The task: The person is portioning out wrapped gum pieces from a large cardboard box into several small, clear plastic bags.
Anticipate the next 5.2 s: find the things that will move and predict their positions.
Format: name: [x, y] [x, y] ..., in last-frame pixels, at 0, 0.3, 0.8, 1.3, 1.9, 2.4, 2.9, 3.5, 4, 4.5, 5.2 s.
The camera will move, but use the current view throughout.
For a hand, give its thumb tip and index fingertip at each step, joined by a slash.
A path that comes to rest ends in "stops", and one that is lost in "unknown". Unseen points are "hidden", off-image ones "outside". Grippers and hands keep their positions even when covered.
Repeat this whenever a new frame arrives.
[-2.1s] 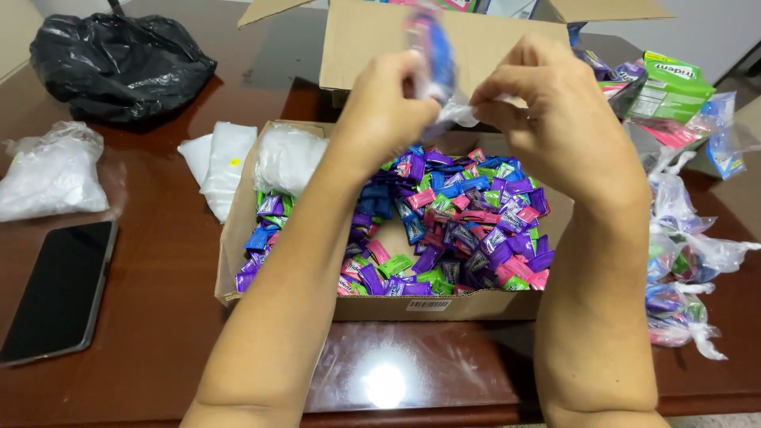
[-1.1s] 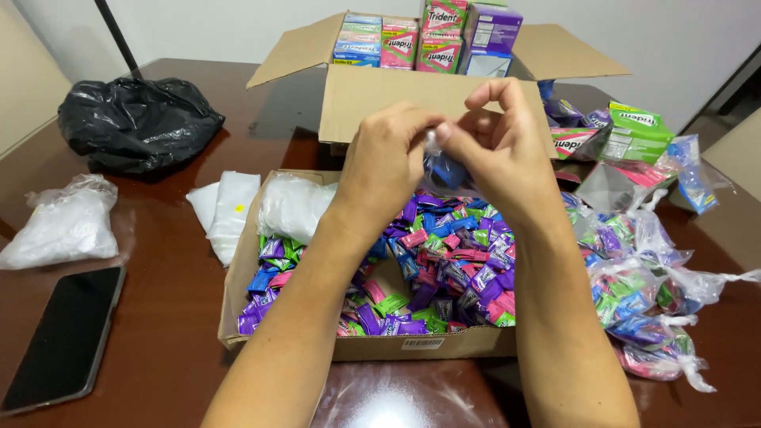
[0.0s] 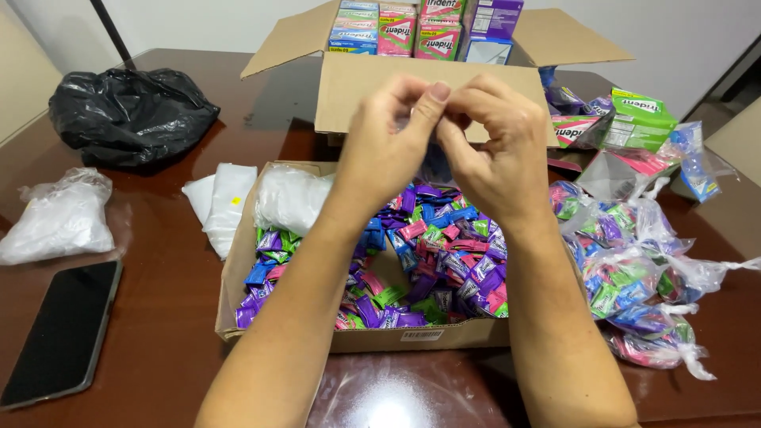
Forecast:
clear plastic bag filled with gum: [435, 157] [469, 183] [499, 200] [589, 218] [642, 295] [622, 290] stops
small clear plastic bag: hidden hidden hidden hidden hidden hidden hidden hidden hidden [355, 207] [383, 181]
left hand: [447, 88]/[450, 108] [481, 111]/[457, 160] [502, 168]/[477, 201] [579, 178]/[553, 193] [619, 278]/[625, 238] [594, 245]/[589, 228] [404, 206]/[405, 207] [336, 174]/[341, 167] [345, 168]/[356, 163] [374, 171]/[373, 159] [383, 175]/[378, 173]
right hand: [442, 106]/[433, 118] [486, 92]/[484, 101] [505, 107]/[500, 112] [570, 184]/[568, 172] [640, 258]/[628, 250] [600, 229]/[585, 205] [417, 210]/[411, 203] [367, 211]/[364, 202] [341, 216]/[347, 215] [366, 185]/[371, 187] [386, 168]/[389, 158]

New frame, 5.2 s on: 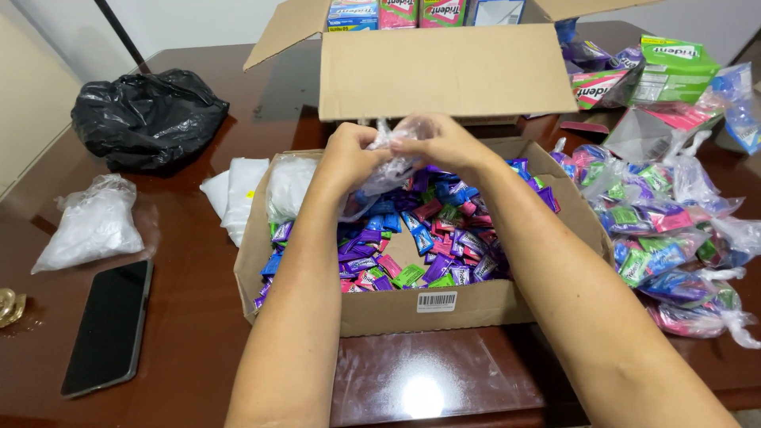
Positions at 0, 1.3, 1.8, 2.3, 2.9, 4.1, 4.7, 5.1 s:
small clear plastic bag: [390, 160] [422, 108] [413, 106] [424, 169] [418, 170] [418, 176] [411, 162] [413, 180]
left hand: [390, 155]/[384, 153] [374, 120]/[368, 117] [359, 108]/[353, 129] [420, 130]/[403, 149] [379, 138]/[402, 150] [402, 159]/[406, 127] [388, 153]/[386, 124] [400, 157]/[407, 128]
right hand: [390, 147]/[393, 136] [471, 93]/[479, 59] [454, 94]/[477, 74] [398, 166]/[406, 142] [429, 210]/[438, 190] [430, 134]/[426, 129] [457, 188]/[457, 196] [415, 138]/[411, 147]

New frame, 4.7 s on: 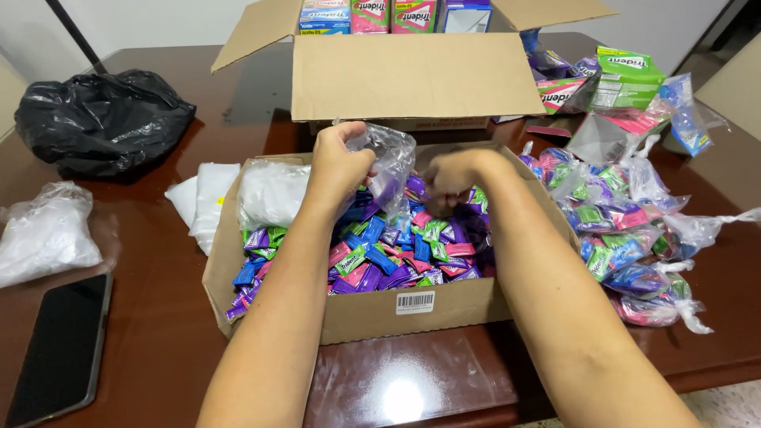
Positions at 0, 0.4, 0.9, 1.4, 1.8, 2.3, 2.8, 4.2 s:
small clear plastic bag: [388, 166] [390, 184] [392, 170] [396, 177] [391, 168] [375, 168] [381, 181] [388, 200]
purple wrapped gum piece: hidden [382, 132] [391, 185] [393, 189] [391, 185] hidden hidden hidden
left hand: [365, 157]/[363, 129] [377, 161]/[384, 133] [372, 161]/[376, 131] [376, 164]/[384, 131] [375, 154]/[382, 116] [355, 153]/[371, 107] [371, 177]/[382, 127] [400, 162]/[388, 182]
right hand: [433, 192]/[433, 200] [391, 143]/[388, 151] [420, 243]/[419, 211] [410, 136]/[410, 128] [432, 168]/[424, 174] [440, 213]/[433, 222] [396, 166]/[414, 164] [402, 133]/[395, 136]

